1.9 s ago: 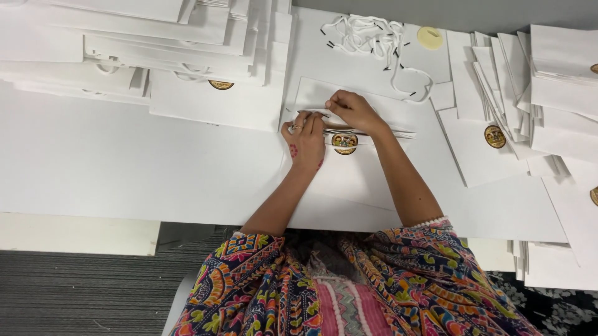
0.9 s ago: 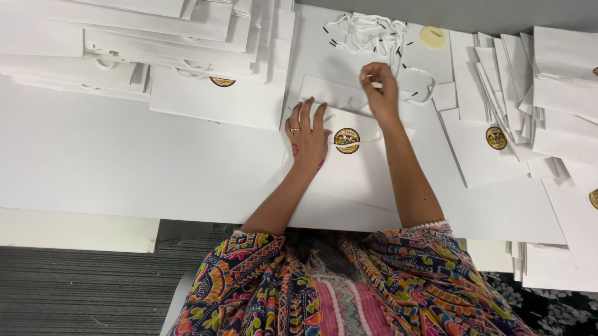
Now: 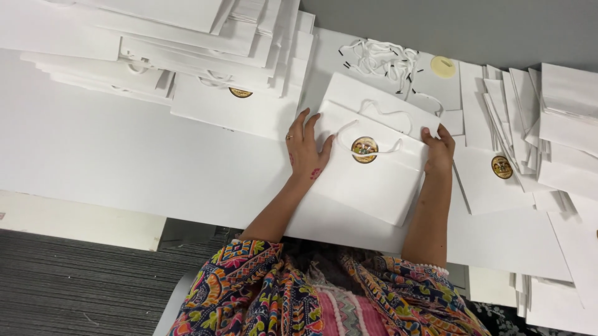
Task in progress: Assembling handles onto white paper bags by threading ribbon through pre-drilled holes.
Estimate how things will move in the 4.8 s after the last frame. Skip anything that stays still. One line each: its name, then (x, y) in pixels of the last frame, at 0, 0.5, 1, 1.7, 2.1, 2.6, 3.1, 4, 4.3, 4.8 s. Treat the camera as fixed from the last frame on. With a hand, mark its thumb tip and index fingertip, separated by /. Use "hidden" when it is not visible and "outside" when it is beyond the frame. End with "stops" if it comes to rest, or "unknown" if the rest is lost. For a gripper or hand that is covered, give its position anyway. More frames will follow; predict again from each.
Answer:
white paper bag with round logo: (370, 149) (339, 97) (6, 41) outside outside outside outside outside outside hidden
white cord with black tips: (387, 113) (391, 82) hidden hidden hidden hidden hidden hidden hidden hidden
left hand: (332, 137)/(316, 115) (310, 123)/(298, 115) outside outside outside outside outside (305, 76)/(284, 36) (370, 131)/(369, 98) (365, 143)/(364, 115)
right hand: (420, 128)/(427, 120) (409, 103)/(401, 96) (367, 109)/(367, 105) (376, 110)/(377, 107) (378, 109)/(381, 105) (376, 111)/(378, 107) (374, 113)/(375, 108) (358, 111)/(361, 103) (393, 117)/(398, 107) (535, 102)/(564, 88)

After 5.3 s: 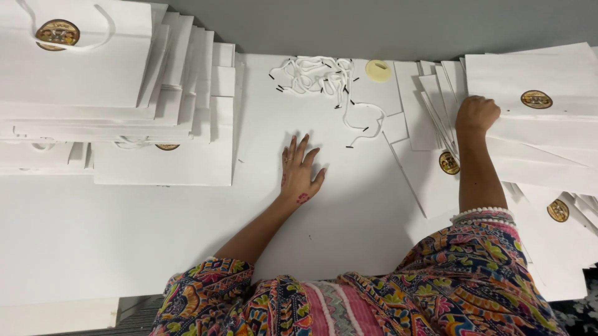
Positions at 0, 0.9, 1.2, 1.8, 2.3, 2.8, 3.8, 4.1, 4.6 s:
white paper bag with round logo: (533, 93) (523, 91) (517, 87) (389, 126) (296, 146) (300, 187) (319, 181) (321, 181) (324, 177)
white cord with black tips: (377, 112) (377, 112) (377, 112) (377, 112) (377, 112) (358, 103) (338, 139) (340, 143) (333, 153)
left hand: (323, 171)/(317, 150) (324, 169)/(318, 153) (324, 172)/(319, 154) (311, 150)/(299, 129) (263, 132)/(253, 117) (269, 156)/(258, 139) (303, 203)/(303, 168) (304, 189)/(300, 173) (292, 171)/(299, 166)
right hand: (471, 110)/(480, 102) (498, 100)/(543, 110) (510, 98)/(517, 103) (383, 144)/(392, 140) (376, 146)/(384, 133) (368, 96)/(372, 101) (324, 150)/(322, 145) (330, 145)/(326, 144) (316, 161)/(312, 161)

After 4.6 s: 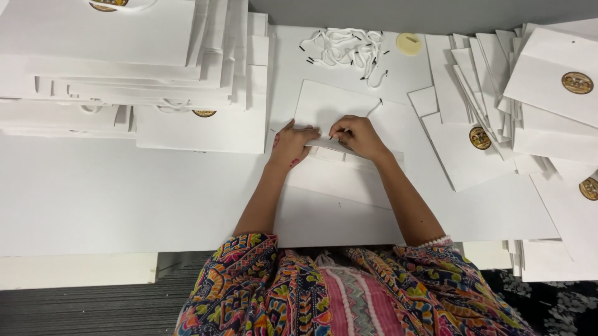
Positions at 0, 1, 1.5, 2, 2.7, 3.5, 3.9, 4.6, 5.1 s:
white paper bag with round logo: (348, 147) (345, 143) (346, 143) (348, 144) (345, 142) (347, 142) (345, 143) (330, 134) (329, 134)
white cord with black tips: (363, 119) (359, 118) (356, 123) (356, 124) (351, 129) (357, 102) (344, 100) (333, 105) (332, 106)
left hand: (310, 143)/(318, 138) (310, 139)/(319, 133) (310, 137)/(319, 133) (312, 137)/(319, 133) (316, 138)/(317, 132) (312, 144)/(316, 135) (324, 156)/(340, 125) (331, 140)/(337, 137) (330, 137)/(337, 135)
right hand: (337, 133)/(333, 133) (329, 140)/(326, 137) (330, 143)/(322, 142) (326, 146)/(323, 146) (356, 131)/(356, 126) (384, 88)/(386, 78) (376, 119)/(381, 111) (357, 133)/(356, 129) (354, 138)/(356, 139)

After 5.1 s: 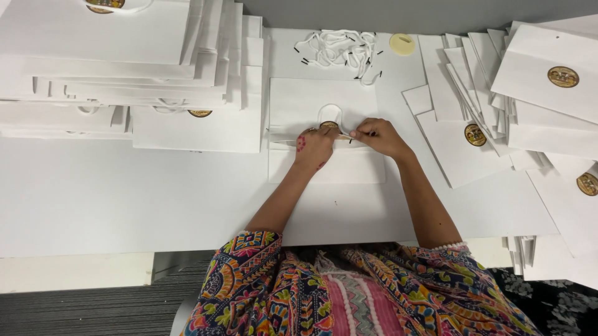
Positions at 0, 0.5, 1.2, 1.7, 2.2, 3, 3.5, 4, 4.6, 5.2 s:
white paper bag with round logo: (326, 133) (325, 134) (325, 134) (325, 135) (326, 132) (338, 150) (336, 149) (337, 151) (337, 148) (333, 127)
white cord with black tips: (329, 105) (328, 107) (329, 108) (330, 110) (332, 104) (334, 104) (329, 99) (335, 102) (336, 102) (333, 91)
white cord with black tips: (368, 80) (368, 80) (368, 80) (368, 80) (368, 80) (380, 81) (394, 79) (371, 144) (319, 166) (317, 156)
left hand: (328, 136)/(334, 134) (328, 136)/(332, 136) (327, 136)/(331, 137) (327, 137)/(331, 139) (337, 139)/(333, 140) (324, 127)/(302, 133) (317, 119)/(309, 116) (324, 128)/(314, 118) (326, 144)/(315, 123) (317, 124)/(311, 117)
right hand: (351, 137)/(354, 137) (353, 141)/(352, 131) (348, 147)/(348, 143) (348, 130)/(355, 139) (357, 113)/(355, 126) (378, 92)/(382, 84) (392, 76)/(395, 75) (386, 123)/(383, 113) (332, 129)/(333, 121) (327, 124)/(333, 119)

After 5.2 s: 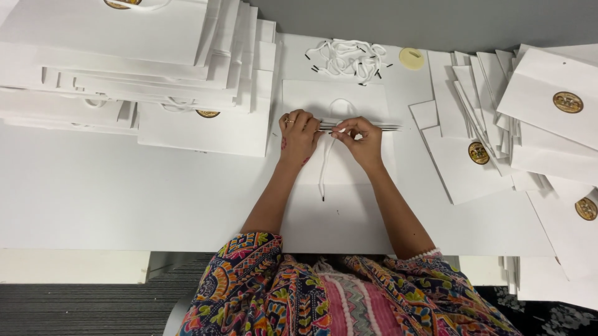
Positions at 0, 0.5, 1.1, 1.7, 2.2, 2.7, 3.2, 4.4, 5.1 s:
white paper bag with round logo: (339, 135) (341, 131) (341, 133) (338, 159) stops
white cord with black tips: (325, 163) (333, 159) (327, 160) (339, 179) (338, 183) (337, 184) (335, 183) stops
left hand: (324, 131)/(318, 125) (322, 127)/(320, 125) (317, 126)/(314, 124) (325, 142)/(319, 128) (326, 146)/(319, 128) (327, 148)/(320, 131) (321, 140)/(315, 116) (327, 146)/(312, 125) (328, 146)/(312, 126)
right hand: (334, 132)/(340, 128) (346, 130)/(347, 124) (350, 150)/(349, 147) (337, 131)/(337, 129) (325, 132)/(324, 131) (322, 138)/(328, 135) (318, 139)/(320, 122) (321, 131)/(320, 128) (325, 127)/(324, 116)

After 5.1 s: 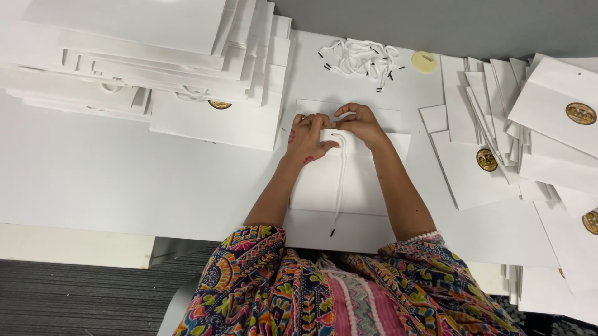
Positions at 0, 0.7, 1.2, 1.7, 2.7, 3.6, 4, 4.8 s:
white cord with black tips: (342, 179) (341, 177) (352, 165) (382, 151) (359, 147) (358, 150) (362, 151) (366, 149)
left hand: (339, 146)/(325, 125) (340, 143)/(327, 121) (326, 136)/(338, 117) (325, 137)/(337, 140) (334, 154)/(341, 119) (343, 141)/(348, 126) (353, 145)/(346, 131) (359, 156)/(344, 130)
right hand: (336, 126)/(336, 116) (340, 153)/(350, 149) (352, 174)/(354, 184) (431, 162)/(427, 161) (386, 140)/(386, 134) (380, 140)/(384, 146) (384, 138)/(385, 134) (384, 134)/(387, 134)

